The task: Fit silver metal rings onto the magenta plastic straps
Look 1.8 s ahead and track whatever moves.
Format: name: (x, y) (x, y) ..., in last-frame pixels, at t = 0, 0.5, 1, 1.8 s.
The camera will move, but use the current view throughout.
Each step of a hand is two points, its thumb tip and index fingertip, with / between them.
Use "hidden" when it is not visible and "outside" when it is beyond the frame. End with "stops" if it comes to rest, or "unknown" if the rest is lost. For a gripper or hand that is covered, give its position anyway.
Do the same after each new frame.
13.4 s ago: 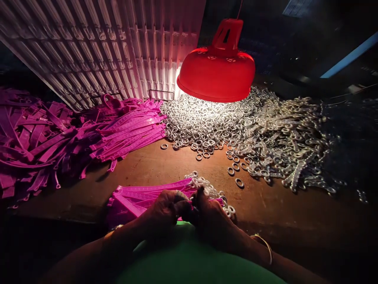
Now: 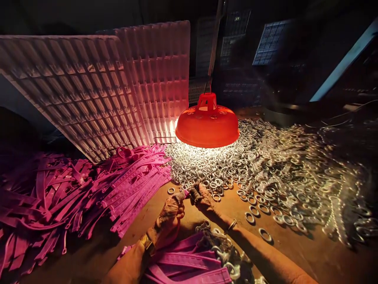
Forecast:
magenta plastic strap: hidden (181, 223) (179, 230) (216, 281)

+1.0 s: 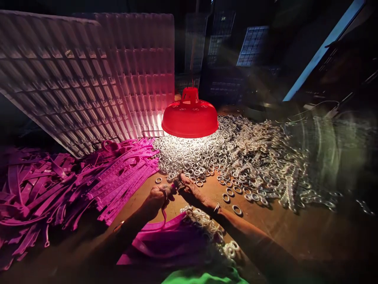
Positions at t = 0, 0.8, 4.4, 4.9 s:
magenta plastic strap: (164, 210) (192, 243) hidden hidden
right hand: (176, 183)/(178, 187) (190, 257)/(189, 256) (183, 149)/(177, 147) (183, 157)/(182, 156)

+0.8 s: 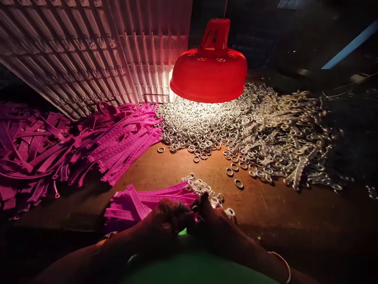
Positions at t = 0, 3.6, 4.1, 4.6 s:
silver metal ring: hidden hidden (189, 124) (181, 142)
left hand: (200, 215)/(188, 231) (169, 165)/(169, 166) unknown
right hand: (190, 220)/(189, 218) (190, 118)/(183, 116) (190, 127)/(188, 125) (181, 150)/(183, 149)

